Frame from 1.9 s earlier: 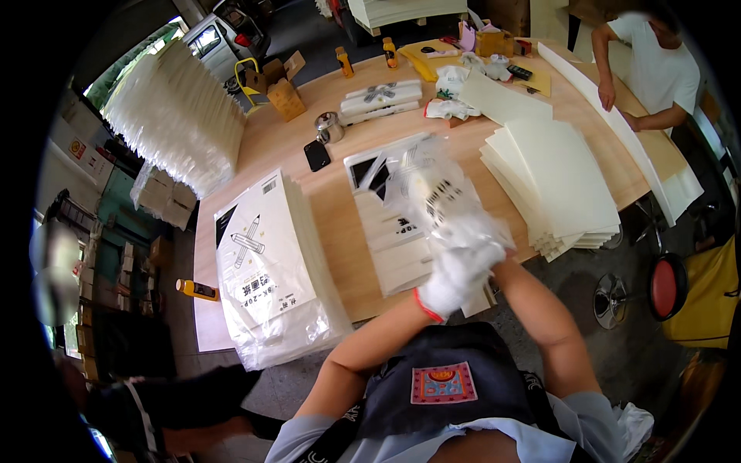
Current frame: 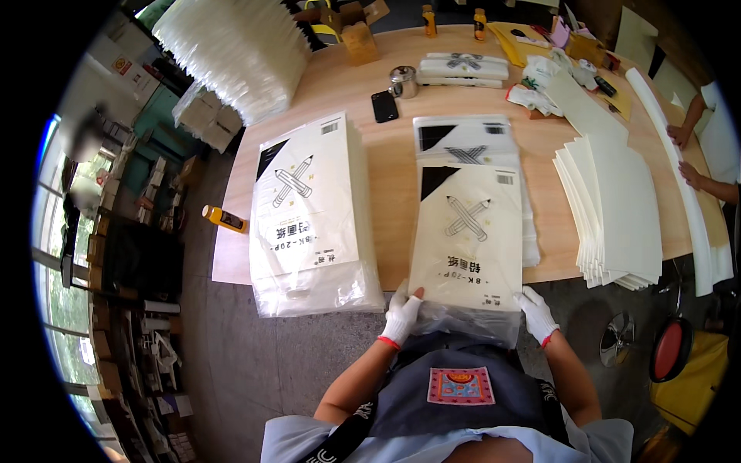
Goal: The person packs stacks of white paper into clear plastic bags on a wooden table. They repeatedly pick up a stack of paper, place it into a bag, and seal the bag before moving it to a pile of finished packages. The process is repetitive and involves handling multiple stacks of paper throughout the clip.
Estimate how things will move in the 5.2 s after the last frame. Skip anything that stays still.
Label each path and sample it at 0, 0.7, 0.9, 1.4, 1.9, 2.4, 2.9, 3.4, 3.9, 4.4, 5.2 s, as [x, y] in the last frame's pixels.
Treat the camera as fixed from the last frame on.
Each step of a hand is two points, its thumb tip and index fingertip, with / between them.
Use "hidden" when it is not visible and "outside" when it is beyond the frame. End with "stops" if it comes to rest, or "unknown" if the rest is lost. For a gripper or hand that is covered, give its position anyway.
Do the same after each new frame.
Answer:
clear printed plastic bag: [468, 245] [312, 202] stops
stack of white paper: [468, 236] [311, 191] stops
clear printed plastic bag: [469, 150] [469, 150] [469, 150] [477, 193] [488, 197] [514, 219] [516, 205] [507, 197] [522, 219] [519, 212] [492, 227]
stack of white paper: hidden hidden hidden hidden hidden [638, 218] [639, 222] [596, 272] [603, 254] [527, 255] [502, 260]
left hand: [417, 290]/[415, 285] [272, 284]/[272, 275] [388, 313]/[387, 311] [479, 236]/[475, 237] [482, 167]/[482, 152] [537, 303]/[562, 301] [551, 247]/[558, 238] [542, 248]/[548, 234] [535, 193]/[537, 175] [506, 301]/[524, 296] [495, 299]/[502, 295]
right hand: [516, 292]/[511, 292] [382, 301]/[399, 290] [442, 322]/[451, 318] [484, 314]/[483, 316] [503, 224]/[497, 234] [493, 250]/[500, 250] [603, 264]/[607, 258] [595, 293]/[597, 283] [584, 293]/[586, 290] [540, 241]/[531, 236] [526, 281]/[538, 269]

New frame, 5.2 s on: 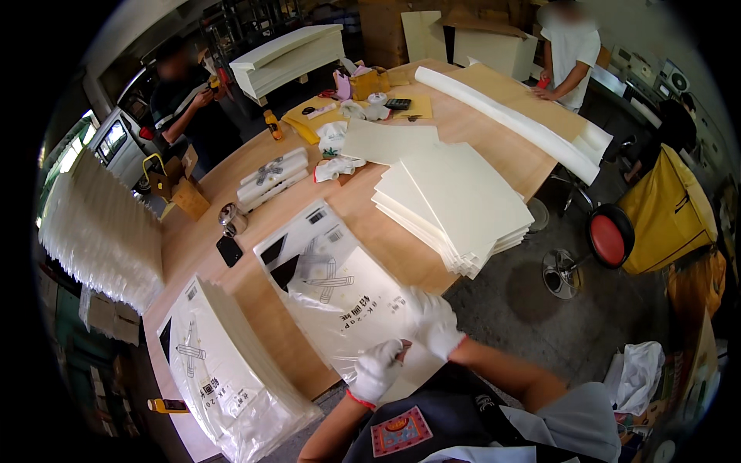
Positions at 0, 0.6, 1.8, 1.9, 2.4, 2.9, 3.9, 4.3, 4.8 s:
clear printed plastic bag: [345, 303] [364, 346] [350, 319] [348, 320] [204, 369] [209, 372] stops
stack of white paper: [365, 324] [359, 341] [343, 309] [341, 310] [195, 356] [204, 361] stops
clear printed plastic bag: [303, 241] [303, 241] [303, 241] [303, 241] [303, 241] [303, 241] [336, 288] [356, 294] [362, 264]
left hand: [393, 351]/[395, 345] [354, 419]/[348, 425] [352, 400]/[362, 399] [343, 390]/[350, 383] [207, 443]/[202, 431] [345, 411]/[344, 411] [303, 268]/[301, 264] [414, 328]/[426, 313] [394, 291]/[398, 281]
right hand: [409, 320]/[410, 303] [455, 384]/[471, 384] [433, 358]/[431, 357] [436, 343]/[440, 346] [270, 360]/[281, 366] [364, 402]/[373, 390] [373, 294]/[378, 305] [345, 303]/[352, 298] [458, 254]/[465, 241]

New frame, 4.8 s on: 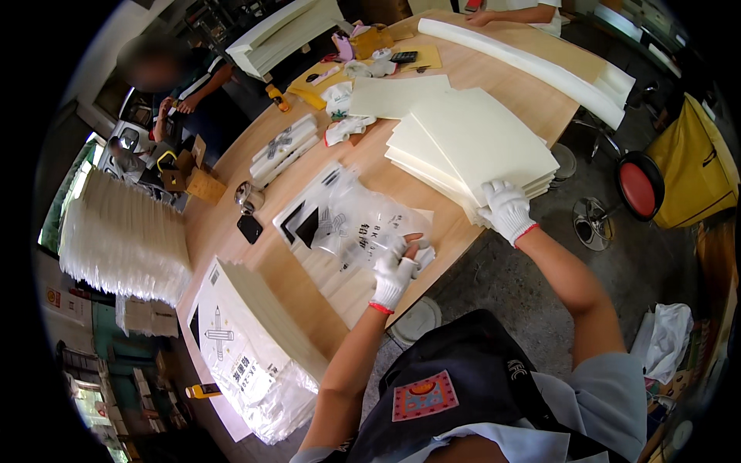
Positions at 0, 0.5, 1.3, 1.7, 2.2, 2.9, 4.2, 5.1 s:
clear printed plastic bag: [365, 226] [350, 226] [331, 270] [349, 246] [359, 252] [373, 280] [235, 354] [235, 354]
stack of white paper: [480, 141] [464, 219] [402, 267] [368, 246] [377, 278] [370, 277] [230, 342] [230, 342]
clear printed plastic bag: [315, 231] [315, 231] [315, 231] [315, 231] [315, 231] [315, 231] [315, 231] [325, 261]
left hand: [414, 250]/[418, 238] [421, 240]/[422, 228] [402, 289]/[394, 255] [435, 280]/[444, 260] [374, 310]/[371, 306] [380, 362]/[375, 365] [373, 366]/[371, 366] [354, 258]/[361, 257]
right hand: [481, 206]/[486, 191] [502, 237]/[499, 223] [444, 266]/[447, 259] [390, 277]/[391, 266] [428, 253]/[435, 245] [471, 313]/[477, 310] [387, 361]/[395, 348] [372, 255]/[371, 264]

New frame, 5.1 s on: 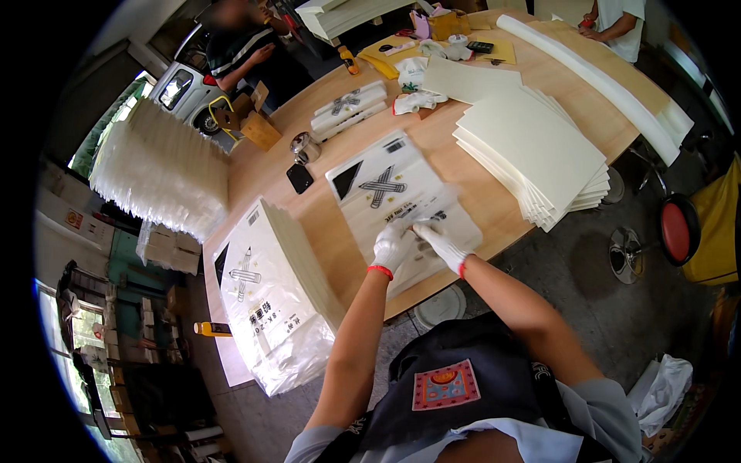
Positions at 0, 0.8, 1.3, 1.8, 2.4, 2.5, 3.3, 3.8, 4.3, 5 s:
clear printed plastic bag: [403, 208] [472, 222] [458, 186] [448, 184] [433, 210] [428, 216] [392, 205] [415, 239] [414, 252] [296, 285]
stack of white paper: [533, 141] [533, 141] [542, 143] [532, 202] [520, 208] [491, 206] [419, 212] [426, 260] [414, 247] [292, 266]
left hand: [401, 228]/[408, 229] [503, 304]/[523, 291] [474, 235]/[480, 226] [479, 226]/[482, 223] [458, 222]/[453, 191] [397, 183]/[404, 167] [483, 259]/[492, 245] [398, 311]/[392, 311] [403, 339]/[394, 336] [276, 360]/[271, 355]
right hand: [419, 228]/[416, 237] [496, 284]/[500, 278] [550, 211]/[556, 201] [527, 255]/[534, 241] [535, 251]/[537, 244] [536, 257]/[541, 249] [443, 256]/[442, 230] [491, 269]/[501, 272] [504, 292]/[513, 296] [383, 298]/[381, 305]

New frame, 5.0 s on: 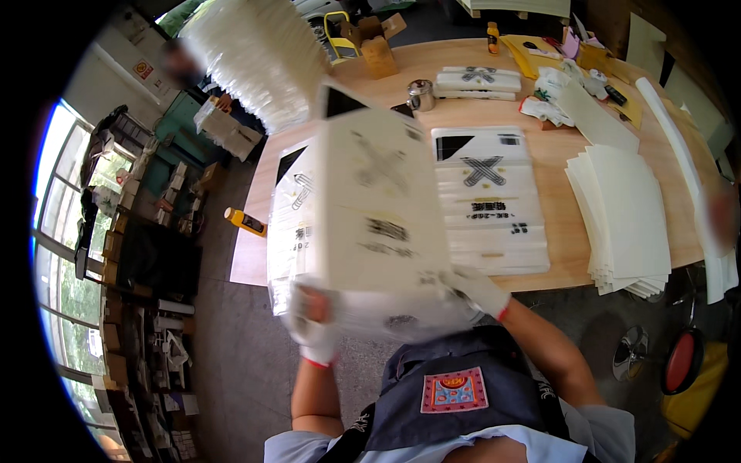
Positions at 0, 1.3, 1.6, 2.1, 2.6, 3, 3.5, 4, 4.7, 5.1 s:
clear printed plastic bag: [380, 220] [324, 214] stops
stack of white paper: [380, 199] [322, 200] stops
clear printed plastic bag: [489, 199] [497, 201] [512, 204] [546, 234] [524, 220] [516, 216] [519, 233] [497, 195] [483, 233] [485, 253]
stack of white paper: hidden hidden hidden [638, 216] [644, 221] [609, 264] [601, 251] [513, 238] [483, 260] [485, 247]
left hand: [316, 285]/[314, 278] [488, 233]/[487, 233] [481, 172]/[482, 161] [549, 318]/[563, 316] [556, 255]/[562, 248] [548, 249]/[554, 240] [516, 212]/[520, 192] [499, 307]/[517, 300] [427, 298]/[423, 297] [440, 319]/[433, 317]
right hand: [442, 273]/[434, 278] [505, 280]/[504, 280] [515, 246]/[517, 261] [520, 300]/[519, 287] [612, 275]/[619, 269] [606, 302]/[615, 295] [583, 297]/[586, 290] [528, 264]/[525, 250] [535, 301]/[543, 302] [539, 331]/[541, 331]

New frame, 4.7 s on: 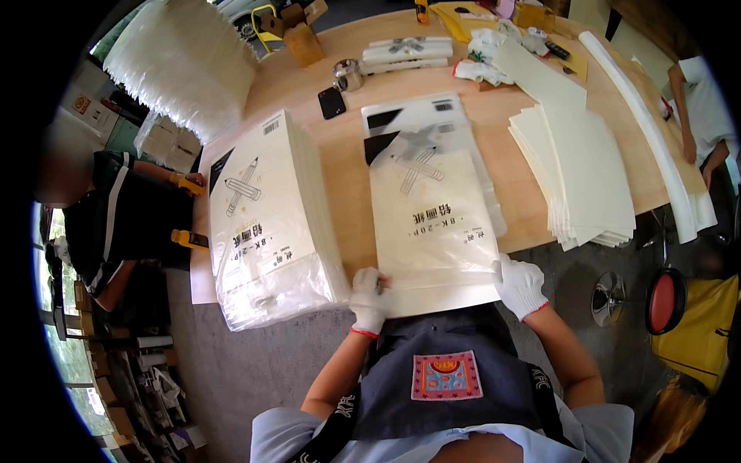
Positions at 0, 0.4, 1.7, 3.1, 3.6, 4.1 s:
clear printed plastic bag: [431, 206] [437, 226] [266, 222] stops
stack of white paper: [434, 234] [434, 221] [256, 203] stops
clear printed plastic bag: [415, 118] [415, 118] [415, 118] [425, 174] [430, 172] [422, 170]
left hand: [385, 281]/[381, 280] [401, 300]/[394, 300] [236, 280]/[229, 273] [451, 233]/[448, 230] [464, 225]/[460, 222] [463, 198]/[457, 199]
right hand: [498, 268]/[506, 268] [508, 297]/[510, 297] [330, 235]/[348, 233] [502, 234]/[512, 215] [518, 226]/[521, 212] [474, 196]/[470, 198]

